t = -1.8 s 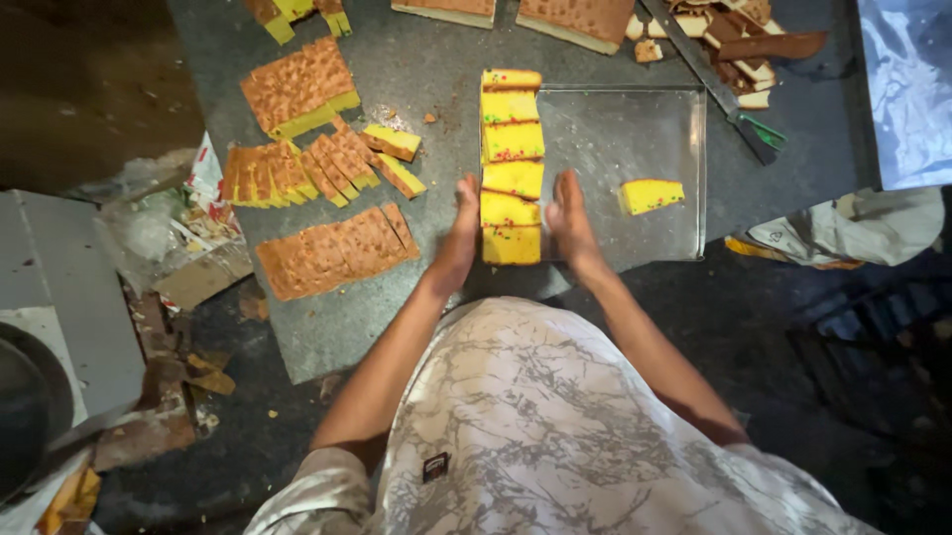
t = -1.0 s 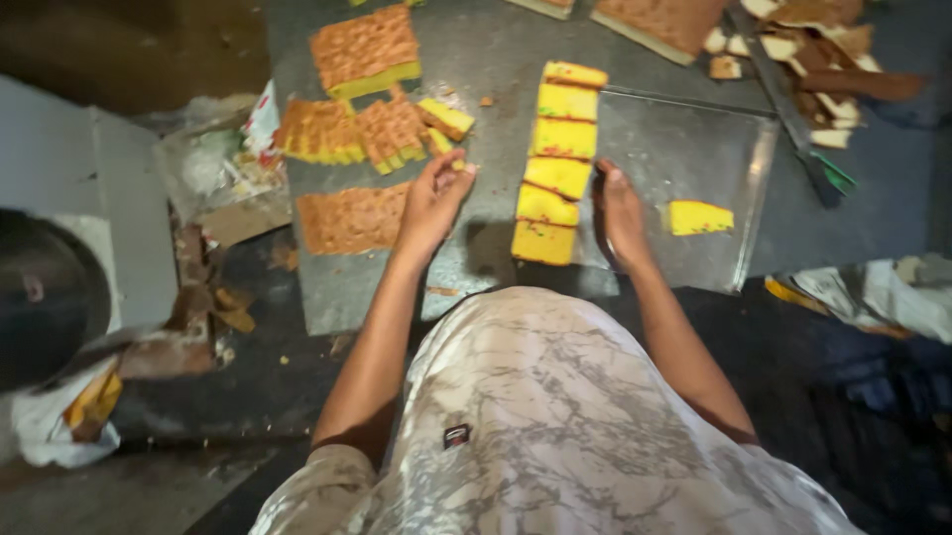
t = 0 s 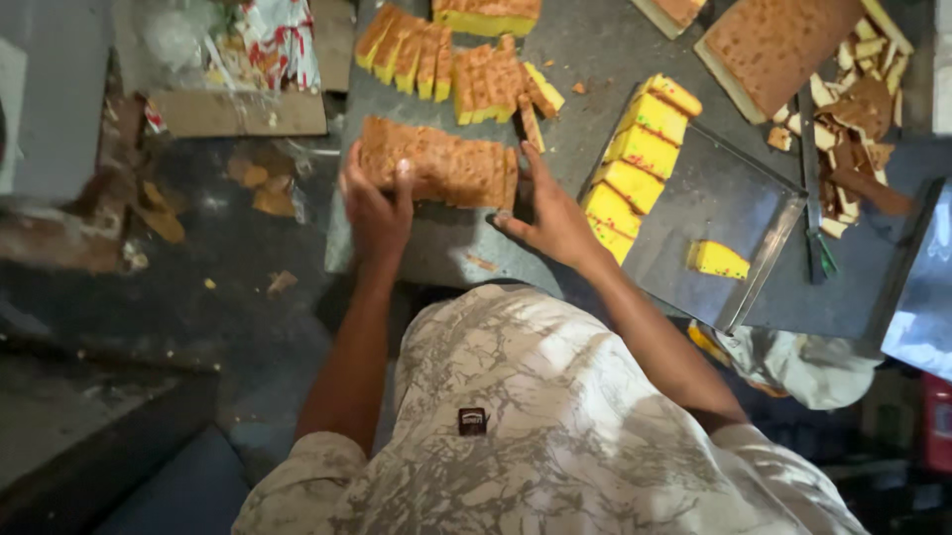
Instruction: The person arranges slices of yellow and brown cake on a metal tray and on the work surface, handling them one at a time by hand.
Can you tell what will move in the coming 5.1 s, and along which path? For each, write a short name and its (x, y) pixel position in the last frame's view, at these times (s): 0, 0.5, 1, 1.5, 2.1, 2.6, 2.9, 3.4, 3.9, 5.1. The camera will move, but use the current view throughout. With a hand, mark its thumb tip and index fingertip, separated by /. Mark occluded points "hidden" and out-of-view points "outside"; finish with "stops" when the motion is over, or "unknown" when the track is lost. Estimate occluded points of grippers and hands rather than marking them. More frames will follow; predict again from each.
bunch of yellow cake slices: (491, 175) (463, 172) (498, 167) (628, 151) (720, 253) (671, 270) (665, 271) (676, 250) (679, 262) (709, 141)
bunch of yellow cake slices: (443, 166) (426, 162) (446, 161) (460, 172) (460, 169) (465, 169) (463, 175) (457, 171) (463, 171) (465, 169)
pair of brown-topped cake slices: (375, 149) (375, 143) (377, 144) (374, 143) (366, 136) (369, 135) (366, 138) (361, 135) (365, 138) (375, 141)
right hand: (502, 219)/(530, 144) (473, 213)/(517, 135) (499, 202)/(548, 137) (638, 183)/(641, 153) (736, 275)/(727, 248) (679, 281)/(674, 244) (658, 304)/(673, 243) (665, 274)/(686, 234) (681, 281)/(697, 251) (702, 171)/(725, 129)

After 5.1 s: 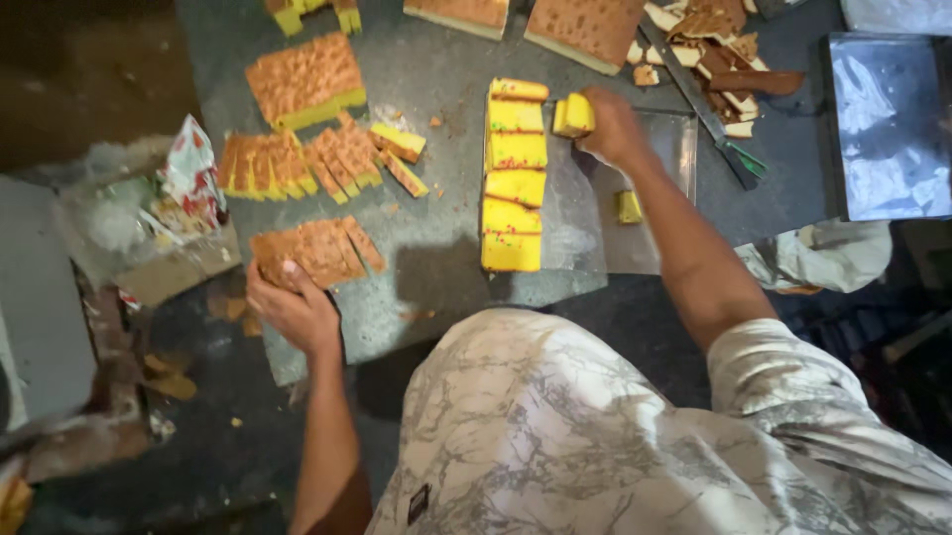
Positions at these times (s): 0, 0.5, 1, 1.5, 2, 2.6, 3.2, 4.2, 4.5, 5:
bunch of yellow cake slices: (348, 248) (350, 247) (351, 248) (351, 249) (352, 245) (331, 253) (293, 256) (647, 130) (649, 141) (604, 148)
left hand: (291, 262)/(252, 260) (291, 262)/(254, 259) (289, 260)/(253, 260) (290, 262)/(255, 261) (290, 260)/(252, 261) (281, 268)/(245, 262) (265, 275)/(240, 267) (284, 261)/(254, 260) stops
right hand: (580, 144)/(579, 100) (552, 130)/(604, 91) (556, 131)/(601, 86) (562, 134)/(608, 77) (566, 135)/(611, 68) (411, 231)/(403, 175) (341, 279)/(330, 198) (670, 150)/(670, 132) (631, 159)/(684, 128) (571, 177)/(597, 139)

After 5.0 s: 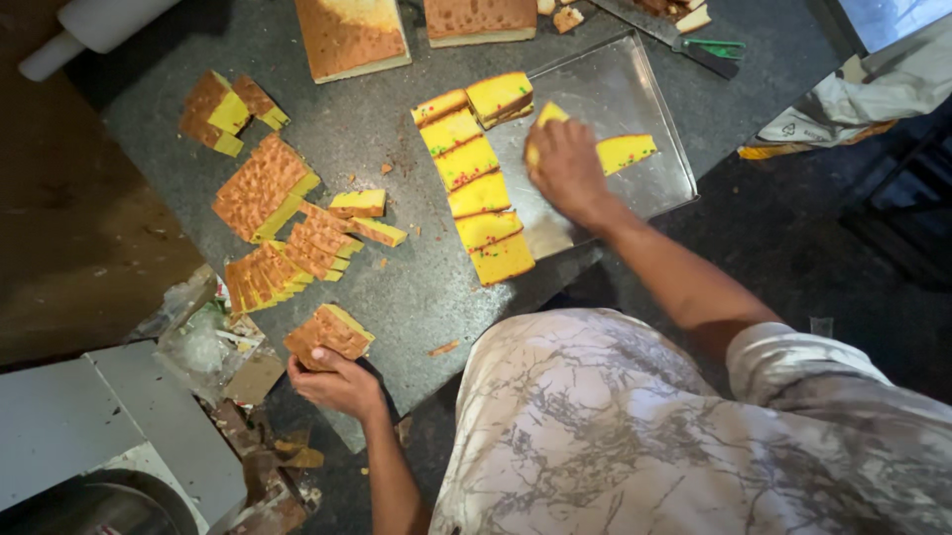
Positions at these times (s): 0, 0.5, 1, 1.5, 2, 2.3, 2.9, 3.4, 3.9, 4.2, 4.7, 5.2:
bunch of yellow cake slices: (544, 131) (537, 142) (512, 128) stops
bunch of brown-topped cake slices: (338, 333) (337, 334) (332, 335) (330, 339) (326, 344) (368, 307) (378, 297) (378, 297) (378, 297) (378, 297) (368, 303) (375, 292)
pair of brown-topped cake slices: (305, 345) (305, 347) (301, 352) (301, 356) (299, 360) (340, 326) hidden hidden hidden hidden (343, 325) (347, 323)
left hand: (317, 351)/(293, 361) (318, 350)/(293, 360) (315, 351)/(289, 359) (313, 355)/(290, 361) (301, 373)/(281, 376) (318, 343)/(310, 336) (314, 280)/(247, 261) (337, 283)/(280, 263) (376, 286)/(328, 261) (342, 297)/(300, 283) (313, 330)/(284, 326) (310, 329)/(282, 326)
right hand: (533, 165)/(538, 121) (527, 188)/(547, 99) (522, 157)/(547, 91) (628, 177)/(614, 126) (455, 236)/(448, 204) (399, 342)/(369, 274) (378, 252)/(344, 194) (421, 229)/(417, 190) (658, 174)/(625, 174) (516, 175)/(501, 158) (386, 349)/(353, 260) (390, 320)/(352, 250)

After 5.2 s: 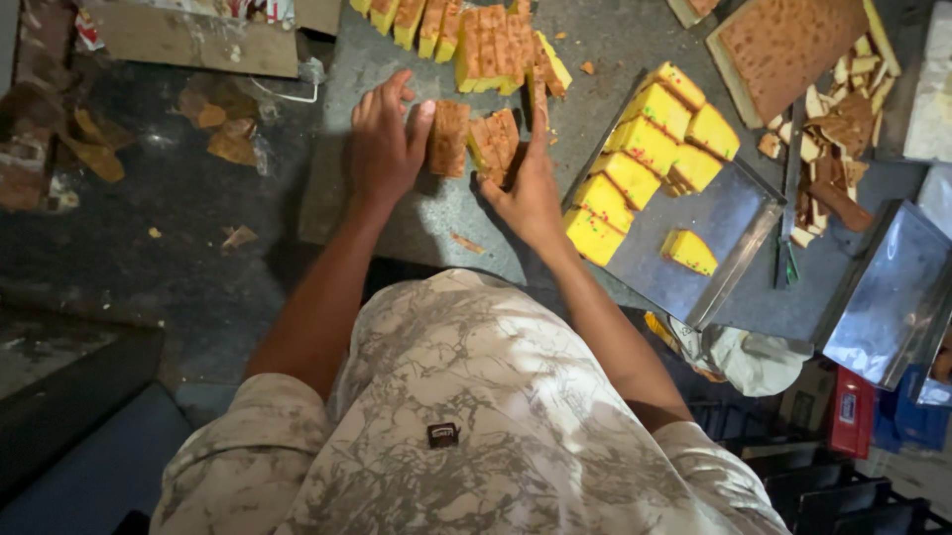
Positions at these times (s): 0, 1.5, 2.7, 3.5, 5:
bunch of brown-topped cake slices: (494, 144) (633, 168) (490, 160) stops
yellow cake slice with brown crust: (552, 64) (552, 64) (555, 31) (547, 28) (743, 213)
left hand: (429, 105)/(408, 70) (436, 105)/(418, 75) (429, 102)/(409, 69) (435, 104)/(415, 73) (445, 106)/(429, 81)
right hand: (483, 179)/(549, 99) (660, 198)/(672, 149) (546, 68)/(573, 22) (525, 74)/outside (762, 225)/(760, 196)

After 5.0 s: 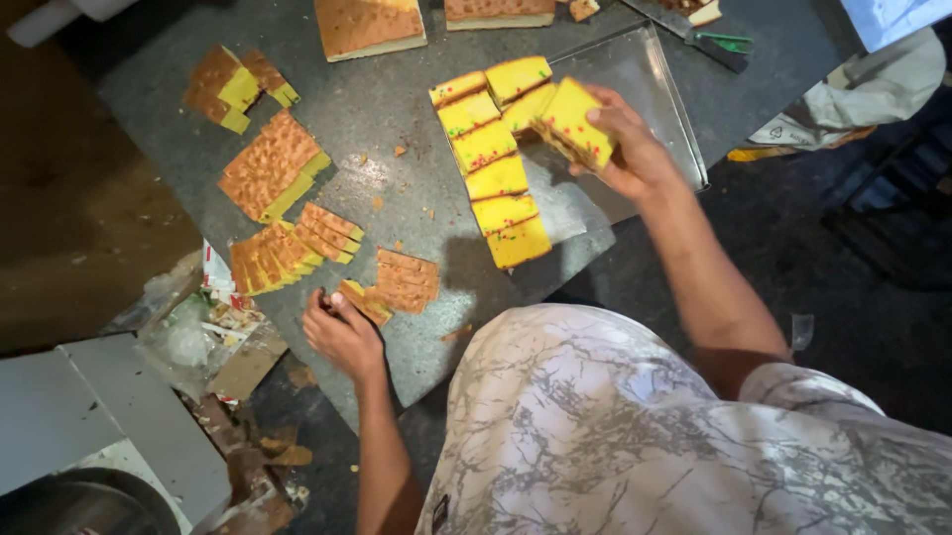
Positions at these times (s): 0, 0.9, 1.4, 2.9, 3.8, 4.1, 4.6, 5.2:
tapered yellow cake slice: (638, 140) (638, 140) (638, 140) (372, 171) (327, 226) (459, 140) (579, 180) (559, 175)
yellow cake slice with brown crust: (576, 125) (551, 157) (547, 143) stops
small stack of yellow cake slices: (329, 232) (329, 232) (329, 232) (329, 232) (325, 215) (436, 169) (570, 191) (560, 185)
right hand: (600, 113)/(583, 89) (546, 179)/(588, 111) (546, 172)/(580, 92) (365, 182)/(361, 160) (336, 228)/(332, 166) (486, 146)/(454, 123) (603, 170)/(613, 140) (570, 175)/(607, 141)

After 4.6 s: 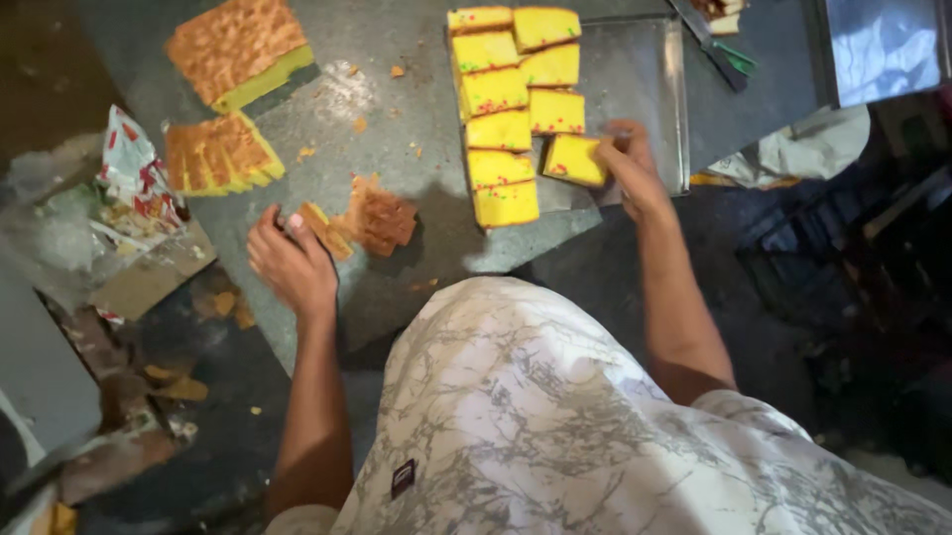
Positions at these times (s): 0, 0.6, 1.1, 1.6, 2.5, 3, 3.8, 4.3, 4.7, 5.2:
tapered yellow cake slice: (576, 159) (558, 148) stops
chunk of yellow cake slices: outside outside outside outside outside outside (635, 182) (588, 186) (575, 185) (576, 182)
left hand: (296, 216)/(274, 207) (289, 217)/(267, 209) (286, 222)/(258, 214) (275, 222)/(244, 214) (280, 217)/(246, 208) (297, 216)/(267, 205) stops
right hand: (601, 155)/(616, 128) (568, 152)/(608, 127) (583, 67)/(611, 50) outside outside outside (642, 178)/(678, 158) (593, 186)/(624, 162) (569, 190)/(595, 160) (562, 209)/(612, 151)

